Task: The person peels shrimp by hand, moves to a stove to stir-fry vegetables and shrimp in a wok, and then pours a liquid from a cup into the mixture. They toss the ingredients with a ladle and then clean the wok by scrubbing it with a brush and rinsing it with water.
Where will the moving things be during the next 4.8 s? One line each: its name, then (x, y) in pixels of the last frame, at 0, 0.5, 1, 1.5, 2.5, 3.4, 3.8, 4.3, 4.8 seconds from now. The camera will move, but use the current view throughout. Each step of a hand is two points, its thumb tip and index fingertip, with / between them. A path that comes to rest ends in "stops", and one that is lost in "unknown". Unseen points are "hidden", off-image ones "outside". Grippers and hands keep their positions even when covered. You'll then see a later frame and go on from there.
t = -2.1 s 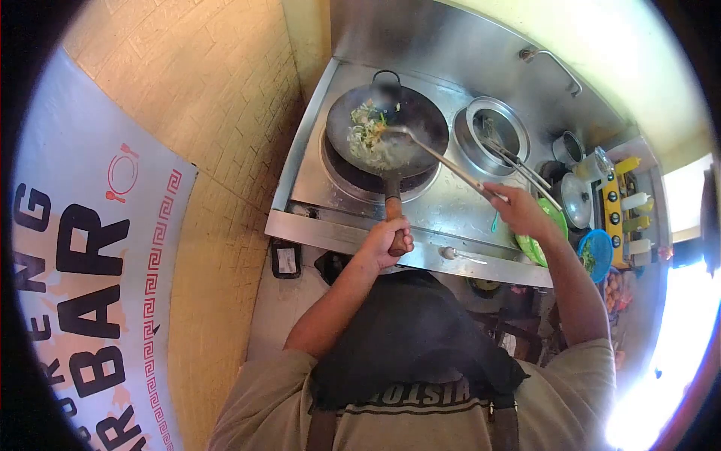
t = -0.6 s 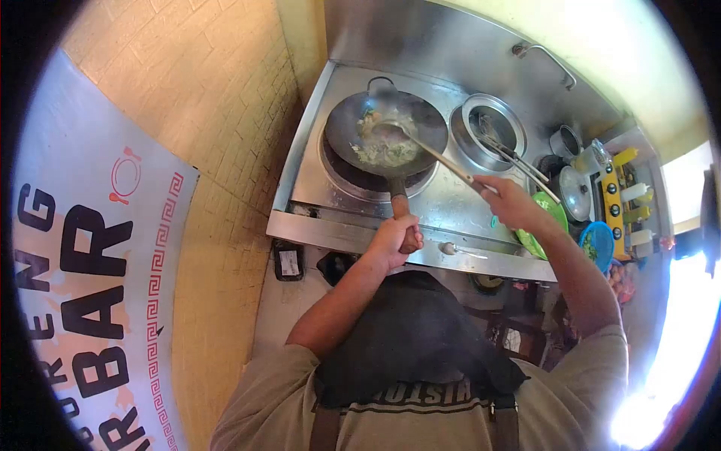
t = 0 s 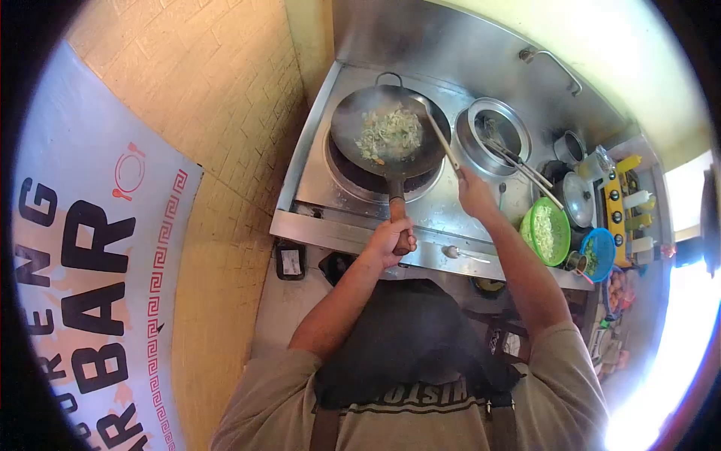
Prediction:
long metal ladle: (439, 135) (406, 151) (433, 169) (414, 133) (443, 139) (403, 144) (417, 153) (396, 144) (428, 184)
left hand: (411, 221)/(408, 224) (409, 221)/(408, 222) (420, 219)/(418, 224) (413, 220)/(411, 224) (415, 223)/(413, 224) (413, 220)/(412, 222) (413, 222)/(411, 229) (423, 218)/(420, 222) (428, 220)/(425, 223)
right hand: (464, 181)/(461, 171) (440, 190)/(433, 175) (483, 205)/(474, 196) (436, 168)/(432, 155) (469, 186)/(468, 170) (439, 179)/(433, 164) (450, 195)/(442, 178) (430, 182)/(422, 168) (488, 227)/(477, 210)

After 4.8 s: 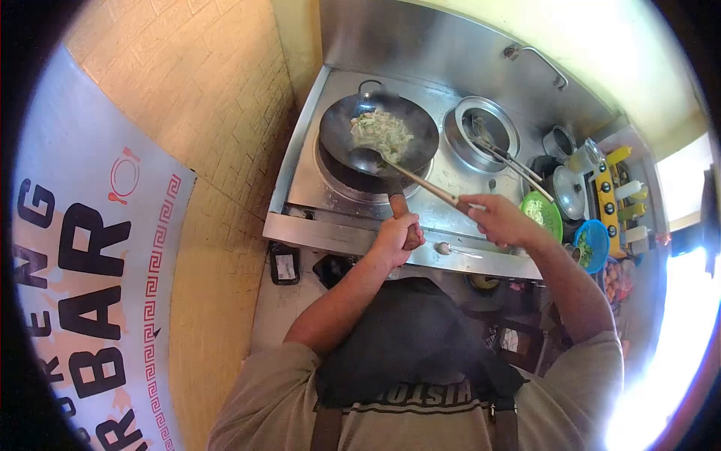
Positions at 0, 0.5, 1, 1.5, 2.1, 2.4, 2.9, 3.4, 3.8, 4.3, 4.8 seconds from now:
long metal ladle: (415, 179) (404, 166) (406, 174) (434, 147) (416, 147) (394, 133) (386, 143) (405, 155) (413, 178) (415, 166) (393, 156)
left hand: (417, 216)/(414, 219) (410, 221)/(407, 225) (412, 216)/(408, 220) (406, 216)/(404, 220) (403, 218)/(402, 219) (403, 217)/(401, 220) (402, 217)/(401, 220) (412, 224)/(409, 232) (406, 216)/(403, 221) (397, 221)/(395, 223) (398, 217)/(396, 222)
right hand: (475, 218)/(464, 202) (447, 210)/(438, 196) (453, 209)/(440, 192) (486, 178)/(474, 166) (454, 183)/(449, 170) (424, 170)/(419, 157) (422, 177)/(415, 163) (445, 187)/(436, 175) (464, 208)/(451, 194) (457, 208)/(445, 193) (433, 196)/(422, 179)

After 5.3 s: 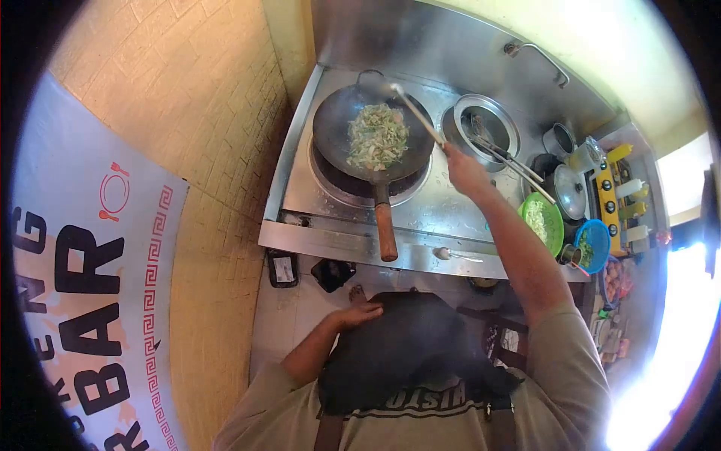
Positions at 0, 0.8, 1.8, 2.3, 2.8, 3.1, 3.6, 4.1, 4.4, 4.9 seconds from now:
black wok with wooden handle: (374, 134) (374, 134) (374, 134) (375, 135) (375, 135) (374, 134) (374, 135) (378, 133) (437, 173) (527, 248)
long metal ladle: (419, 117) (418, 180) (396, 151) (420, 176) (422, 172) (383, 138) (456, 174) (411, 124) (424, 151) (443, 201)
left hand: (383, 312)/(381, 302) (350, 261)/(356, 264) (378, 276)/(369, 279) (390, 226)/(396, 228) (403, 233)/(401, 228) (400, 230)/(398, 228) (410, 225)/(407, 228) (407, 227)/(405, 226) (400, 259)/(420, 250) (447, 343)/(436, 331)
right hand: (451, 161)/(446, 147) (476, 216)/(465, 201) (440, 192)/(432, 174) (457, 213)/(450, 200) (462, 212)/(455, 196) (419, 174)/(412, 158) (510, 212)/(497, 195) (441, 164)/(436, 153) (432, 182)/(426, 178) (530, 383)/(548, 370)

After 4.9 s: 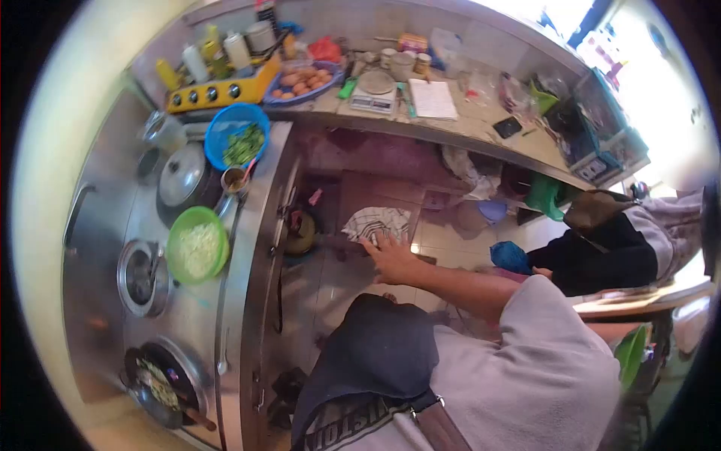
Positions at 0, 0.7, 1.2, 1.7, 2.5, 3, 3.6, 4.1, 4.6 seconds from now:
clear plastic takeaway container: hidden hidden hidden hidden hidden (515, 81) (507, 89) (477, 110) (477, 110)
left hand: (309, 369)/(305, 365) (307, 232)/(291, 234) (302, 234)/(284, 247) (298, 239)/(283, 251) (338, 179)/(320, 171) (515, 100)/(520, 90) (464, 104)/(461, 92) (345, 240)/(316, 232) (280, 348)/(249, 347)
right hand: (379, 273)/(365, 242) (452, 143)/(453, 129) (523, 105)/(521, 105) (520, 106)/(518, 107) (517, 101)/(517, 101) (519, 91)/(518, 91) (515, 98)/(513, 91) (463, 139)/(462, 126) (308, 288)/(293, 259)

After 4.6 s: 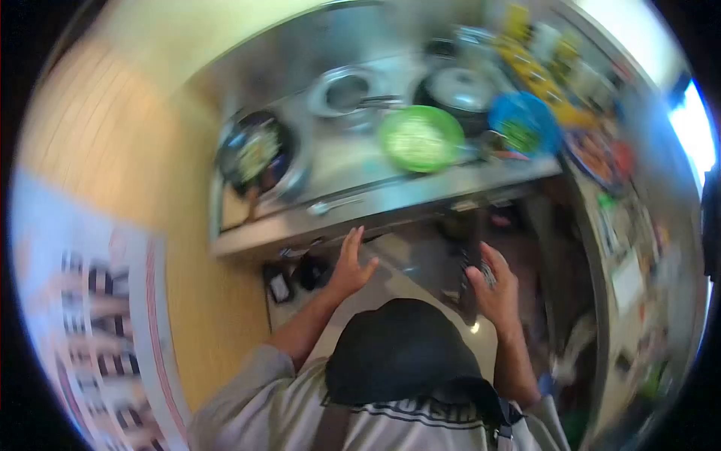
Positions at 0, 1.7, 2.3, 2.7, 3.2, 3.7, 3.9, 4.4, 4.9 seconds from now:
black wok with wooden handle: (252, 154) (383, 157) (393, 138) (483, 151) (495, 138) (495, 140) (496, 138) (499, 134) (499, 128)
long metal ladle: (255, 163) (355, 214) (312, 149) (432, 204) (473, 212) (476, 240) (477, 250) (475, 260) (492, 249)
left hand: (375, 261)/(361, 231) (315, 264)/(324, 260) (299, 195)/(308, 192) (361, 225)/(368, 217) (387, 223)/(392, 214) (391, 227)/(395, 216) (393, 227)/(395, 216) (393, 223)/(395, 211) (392, 218)/(395, 206)
right hand: (463, 269)/(479, 242) (418, 309)/(440, 288) (309, 237)/(319, 221) (424, 315)/(437, 294) (464, 319)/(478, 297) (454, 336)/(472, 321) (451, 343)/(468, 329) (441, 351)/(459, 341) (455, 343)/(474, 333)

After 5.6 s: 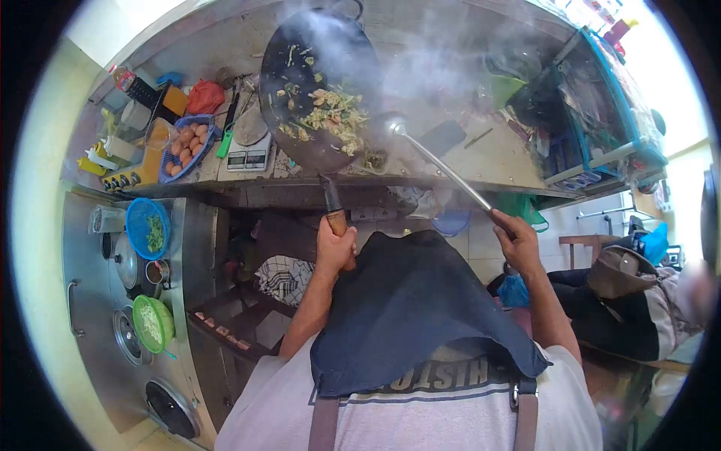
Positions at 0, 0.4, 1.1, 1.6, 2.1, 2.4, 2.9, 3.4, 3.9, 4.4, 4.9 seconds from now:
black wok with wooden handle: (320, 91) (324, 89) (327, 84) (328, 82) (328, 79) (330, 79) (334, 76) (337, 79) (341, 78) (345, 76) (338, 76)
long metal ladle: (440, 166) (413, 150) (437, 158) (426, 160) (413, 151) (411, 165) (412, 124) (430, 172) (408, 143) (438, 173) (415, 175)
left hand: (354, 228)/(342, 222) (352, 228)/(341, 222) (347, 225)/(336, 219) (342, 225)/(330, 218) (338, 220)/(327, 215) stops
right hand: (499, 230)/(496, 211) (477, 216)/(474, 195) (489, 227)/(490, 208) (480, 226)/(479, 208) (473, 226)/(472, 206) (474, 232)/(468, 215) (467, 202)/(466, 181) (478, 240)/(478, 221) (464, 218)/(462, 197) (488, 243)/(488, 224) (478, 240)/(474, 223)

